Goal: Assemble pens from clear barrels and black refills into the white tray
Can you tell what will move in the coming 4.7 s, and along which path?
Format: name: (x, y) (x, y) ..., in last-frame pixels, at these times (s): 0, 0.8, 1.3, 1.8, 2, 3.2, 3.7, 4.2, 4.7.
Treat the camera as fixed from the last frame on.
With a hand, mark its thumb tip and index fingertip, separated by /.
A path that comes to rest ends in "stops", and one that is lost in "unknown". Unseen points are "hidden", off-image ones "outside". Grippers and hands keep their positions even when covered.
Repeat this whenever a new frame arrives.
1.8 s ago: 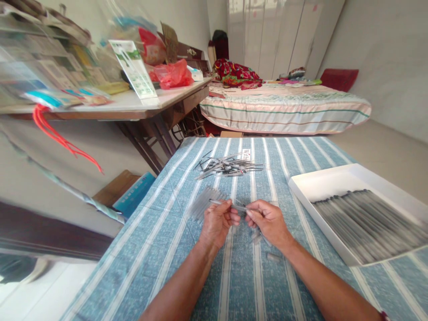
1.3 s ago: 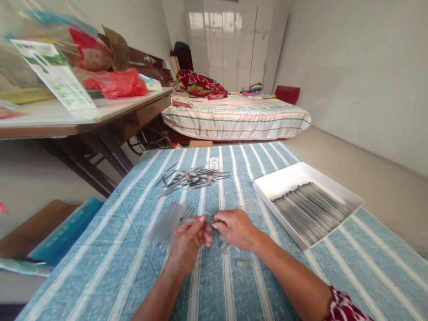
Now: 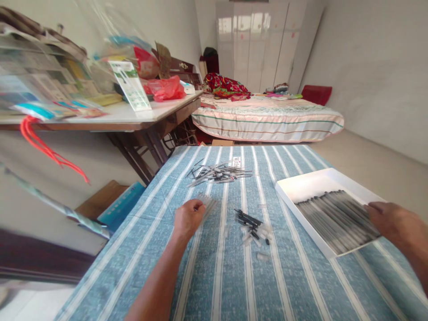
clear pen barrel: hidden (204, 206) (227, 216) (227, 222) (230, 227) (223, 223) (227, 230) stops
black pen refill: hidden hidden (246, 217) (253, 203) (257, 194) hidden hidden hidden hidden
left hand: (205, 206)/(204, 209) (213, 213)/(213, 216) (231, 212)/(231, 213) (231, 214)/(234, 214) (234, 218)/(238, 218) (223, 221)/(228, 220) (231, 221)/(235, 224) (232, 221)/(240, 215) (232, 222)/(240, 213)
right hand: (363, 208)/(363, 210) (251, 214)/(254, 219) (251, 222)/(252, 225) (252, 209)/(254, 210) (252, 201)/(253, 203) (262, 202)/(261, 203) (262, 208)/(262, 209) (242, 213)/(243, 215) (247, 210)/(246, 209)

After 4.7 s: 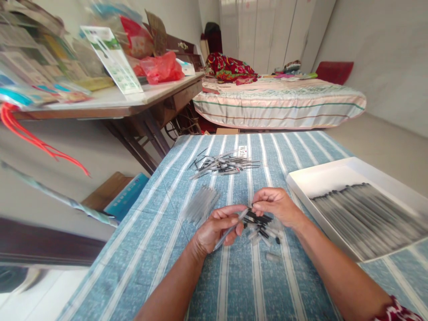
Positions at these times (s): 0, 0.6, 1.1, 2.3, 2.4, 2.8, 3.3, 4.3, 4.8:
clear pen barrel: (231, 228) (233, 232) (234, 232) (232, 234) (230, 234) (234, 239) stops
small black pen end plug: (251, 207) (250, 215) (251, 214) (251, 214) (250, 214) (250, 218) hidden hidden hidden
left hand: (237, 220)/(246, 209) (240, 223)/(249, 215) (241, 224)/(249, 219) (239, 225)/(249, 221) (238, 225)/(249, 222) (241, 228)/(250, 229) (246, 230)/(249, 228) stops
right hand: (254, 207)/(253, 204) (251, 214)/(250, 215) (255, 218)/(250, 214) (253, 216)/(251, 217) (253, 216)/(250, 217) (252, 217)/(250, 219) (249, 214)/(260, 226) (250, 213)/(257, 222) (250, 211)/(258, 222)

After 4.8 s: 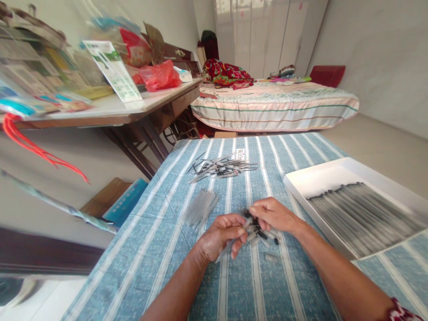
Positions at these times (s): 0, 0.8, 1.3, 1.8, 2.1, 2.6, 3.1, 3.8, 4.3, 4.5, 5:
clear pen barrel: (233, 239) (235, 237) (243, 227) (227, 218) (224, 213) (220, 207) (222, 207) (226, 211) (224, 211) (224, 208) (305, 178)
small black pen end plug: hidden hidden (251, 209) (229, 192) (215, 191) (201, 198) (202, 199) (206, 204) (203, 203) (203, 199) (281, 166)
clear pen cap: hidden hidden hidden hidden (269, 202) (257, 205) (247, 216) (242, 214) (240, 215) (238, 212) hidden
left hand: (245, 231)/(247, 227) (248, 230)/(247, 226) (255, 226)/(252, 227) (230, 206)/(228, 213) (226, 203)/(222, 208) (220, 203)/(219, 202) (222, 204)/(220, 205) (225, 205)/(225, 209) (227, 208)/(225, 210) (226, 205)/(227, 208) (227, 206)/(228, 203)
right hand: (248, 213)/(257, 223) (247, 213)/(257, 222) (247, 207)/(255, 215) (264, 206)/(268, 209) (267, 209)/(267, 208) (261, 210)/(261, 214) (250, 221)/(249, 223) (245, 218)/(246, 221) (244, 218)/(246, 224) (242, 216)/(245, 222) (320, 184)/(318, 188)

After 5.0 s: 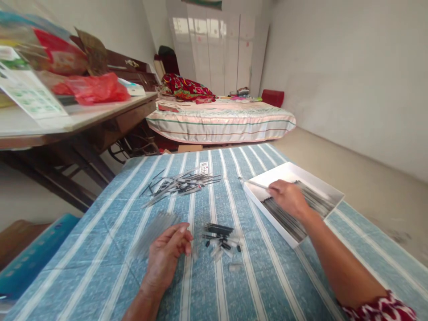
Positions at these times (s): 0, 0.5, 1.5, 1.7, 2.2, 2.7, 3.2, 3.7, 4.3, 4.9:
clear pen barrel: (259, 186) (318, 192) (316, 194) hidden hidden hidden hidden hidden hidden hidden
clear pen barrel: hidden hidden hidden hidden hidden (184, 239) (190, 242) (189, 247) (190, 249) (197, 255)
black pen refill: hidden hidden hidden hidden hidden (224, 233) (223, 226) (209, 242) (214, 226) (222, 212)
left hand: (187, 229)/(189, 226) (191, 231)/(191, 229) (193, 237)/(193, 236) (184, 234)/(183, 232) (174, 241)/(173, 242) (190, 235)/(191, 238) (193, 234)/(196, 232) (200, 240)/(203, 237) (201, 240)/(204, 243) (204, 243)/(214, 250)
right hand: (270, 191)/(270, 194) (327, 194)/(331, 196) (314, 194)/(316, 193) (309, 192)/(310, 189) (224, 228)/(225, 230) (232, 235)/(232, 238) (225, 228)/(227, 233) (217, 246)/(214, 248) (222, 218)/(218, 219) (231, 204)/(228, 207)

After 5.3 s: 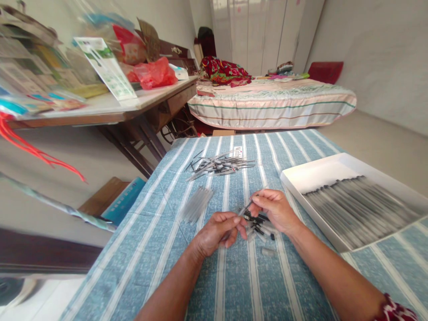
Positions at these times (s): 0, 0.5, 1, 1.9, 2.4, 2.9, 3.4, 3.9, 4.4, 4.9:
clear pen barrel: (232, 227) (224, 220) (222, 229) (229, 236) (229, 237) (227, 240) stops
left hand: (239, 218)/(247, 227) (228, 214)/(236, 207) (229, 215)/(237, 200) (237, 222)/(247, 213) (239, 225)/(245, 224) (240, 226)/(245, 232) (242, 229)/(244, 231) (241, 228)/(245, 229) (242, 229)/(245, 229) (243, 231)/(245, 229)
right hand: (253, 201)/(251, 203) (262, 216)/(263, 218) (244, 225)/(246, 229) (248, 214)/(248, 212) (245, 217)/(247, 217) (246, 221)/(247, 222) (244, 214)/(254, 228) stops

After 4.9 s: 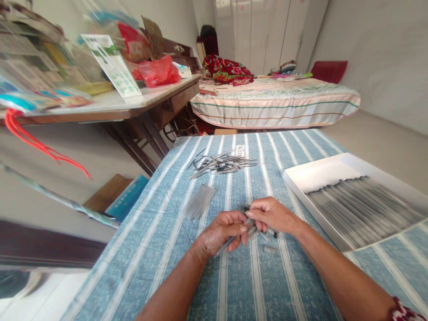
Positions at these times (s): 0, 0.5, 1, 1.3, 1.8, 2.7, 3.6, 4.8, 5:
clear pen barrel: (233, 237) (233, 237) (236, 236) (237, 235) (231, 224) (219, 208) (217, 204) (221, 206) (221, 206)
small black pen end plug: hidden hidden hidden hidden (238, 200) (209, 189) (201, 193) stops
left hand: (246, 228)/(247, 226) (247, 228)/(247, 226) (250, 224)/(252, 228) (252, 227)/(250, 228) (240, 211)/(236, 219) (217, 195)/(217, 201) (215, 196)/(214, 200) (218, 199)/(215, 200) (221, 201)/(217, 201)
right hand: (247, 212)/(256, 222) (247, 213)/(255, 222) (248, 209)/(257, 220) (249, 209)/(258, 219) (254, 201)/(262, 210) (232, 231)/(238, 228) (242, 215)/(244, 215) (240, 219)/(239, 223) (240, 217)/(239, 220)

